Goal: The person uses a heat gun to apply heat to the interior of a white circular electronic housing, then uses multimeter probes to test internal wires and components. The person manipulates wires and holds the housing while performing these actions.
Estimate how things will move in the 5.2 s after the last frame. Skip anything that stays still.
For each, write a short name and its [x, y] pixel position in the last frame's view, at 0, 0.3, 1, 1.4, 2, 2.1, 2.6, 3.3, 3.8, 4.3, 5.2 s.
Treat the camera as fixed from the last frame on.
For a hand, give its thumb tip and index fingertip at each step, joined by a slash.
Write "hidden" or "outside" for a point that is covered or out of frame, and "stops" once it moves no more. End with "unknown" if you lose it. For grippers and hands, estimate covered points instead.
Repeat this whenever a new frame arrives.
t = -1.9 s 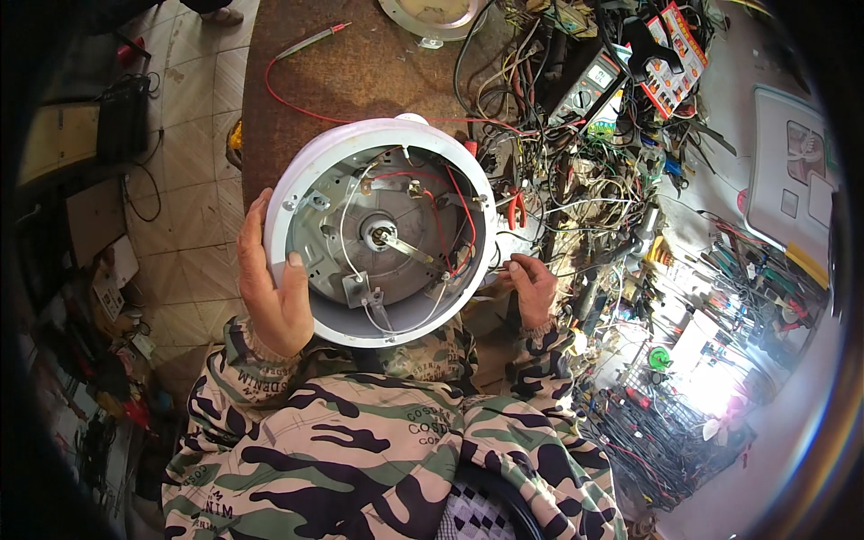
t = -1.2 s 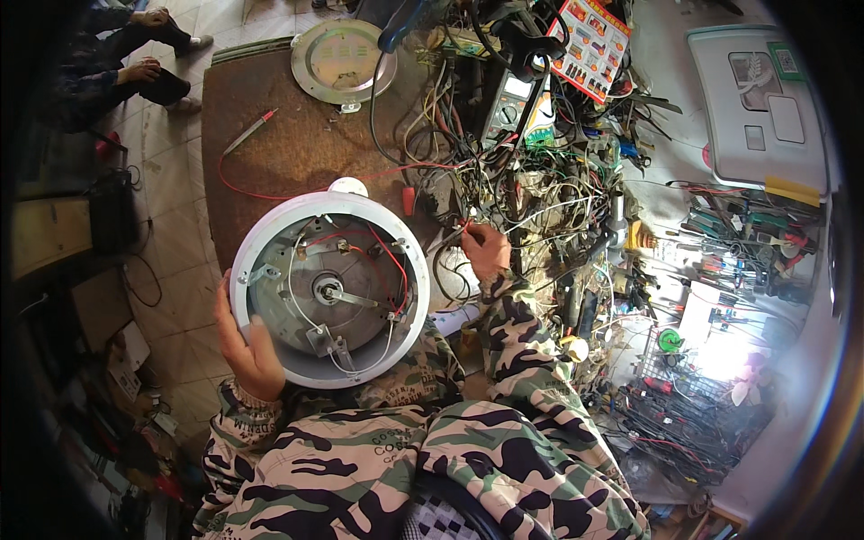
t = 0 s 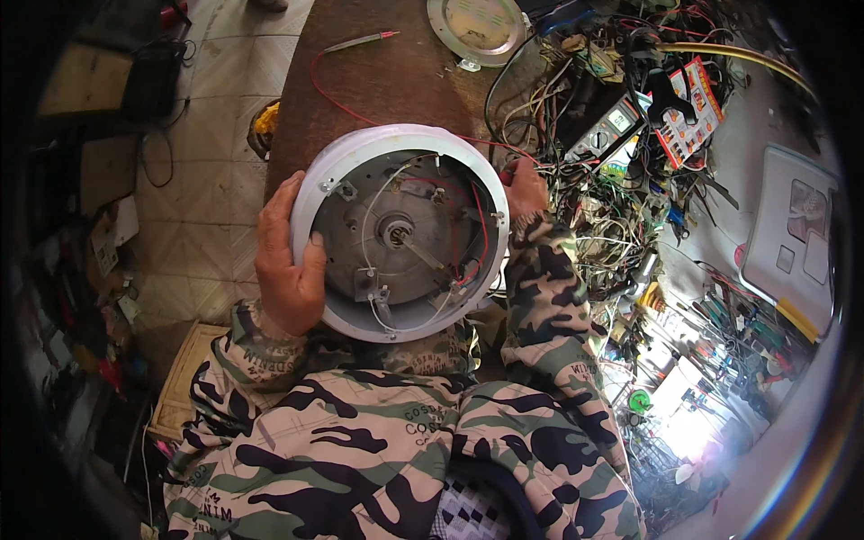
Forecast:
red and black handled screwdriver: [509, 173] [590, 232] [571, 360] [543, 350] [508, 295] [506, 283] [488, 241] [529, 271] [499, 260] [491, 251] [506, 184]
left hand: [309, 242]/[291, 184] [310, 241]/[292, 182] [332, 235]/[327, 185] [419, 200]/[431, 174] [425, 197]/[433, 185] [425, 194]/[434, 182] [424, 197]/[434, 183] [421, 197]/[433, 181] [426, 205]/[437, 184] [426, 205]/[432, 188] [432, 209]/[433, 191]
right hand: [488, 176]/[510, 169] [590, 221]/[597, 222] [575, 337]/[597, 322] [512, 318]/[518, 312] [478, 270]/[488, 260] [479, 258]/[490, 249] [472, 234]/[481, 233] [507, 249]/[516, 243] [478, 243]/[487, 237] [476, 238]/[486, 234] [491, 184]/[501, 180]

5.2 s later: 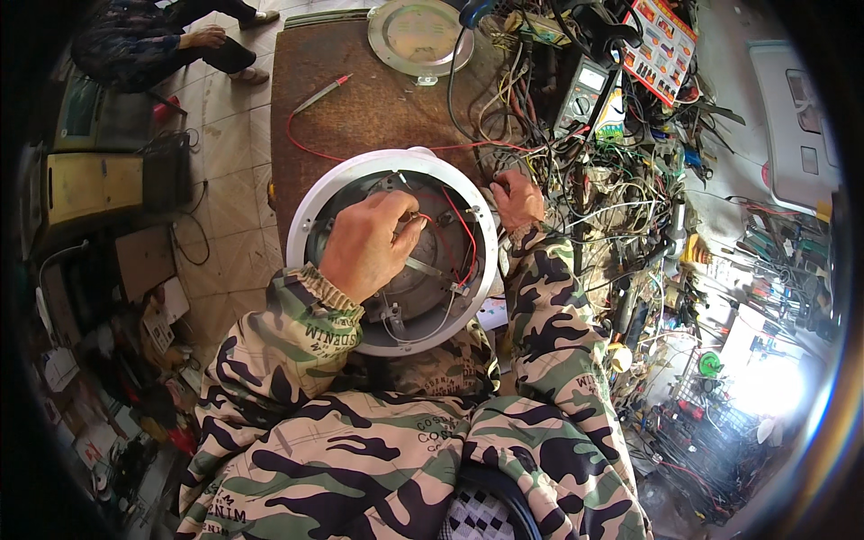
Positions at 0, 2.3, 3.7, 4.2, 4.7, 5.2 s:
left hand: [417, 222]/[412, 205] [399, 223]/[397, 200] [402, 211]/[403, 197] [398, 218]/[395, 201] [374, 273]/[372, 257] [381, 273]/[379, 256]
right hand: [490, 185]/[499, 179] [437, 213]/[432, 198] [461, 232]/[469, 217] [458, 229]/[464, 216] [443, 201]/[449, 193] [440, 196]/[443, 186]

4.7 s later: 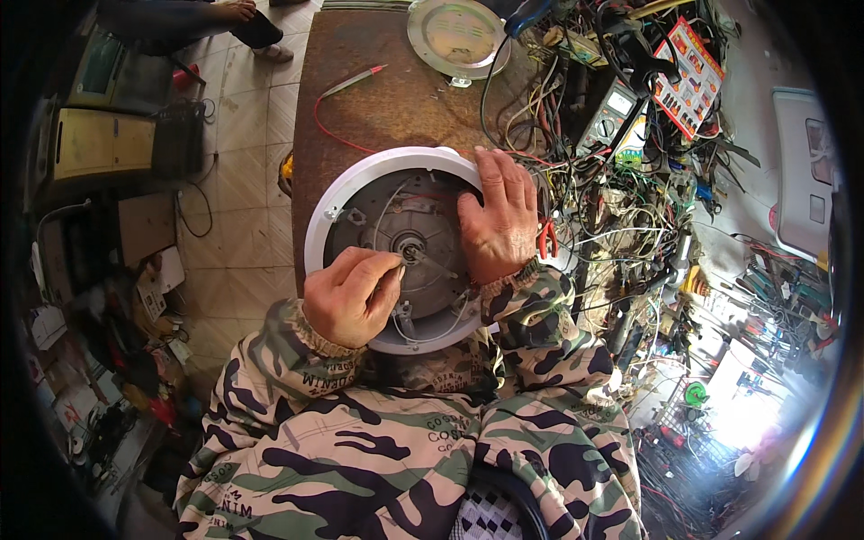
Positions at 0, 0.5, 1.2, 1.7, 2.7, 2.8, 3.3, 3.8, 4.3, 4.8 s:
white circular appliance housing: [408, 250] [411, 250] [411, 249] [410, 250] [405, 233] stops
left hand: [394, 270]/[395, 254] [400, 271]/[401, 254] [403, 267]/[403, 249] [338, 272]/[306, 220] [364, 152]/[427, 117] [371, 150]/[420, 115] [278, 241]/[283, 220] [365, 283]/[373, 273] [431, 300]/[440, 275] [440, 274]/[437, 248]
right hand: [468, 206]/[474, 199] [465, 201]/[469, 191] [480, 219]/[484, 208] [483, 221]/[487, 206] [472, 273]/[481, 270] [468, 274]/[478, 272] [468, 271]/[472, 271] [468, 274]/[472, 272] [469, 276]/[472, 270] [474, 284]/[485, 273]

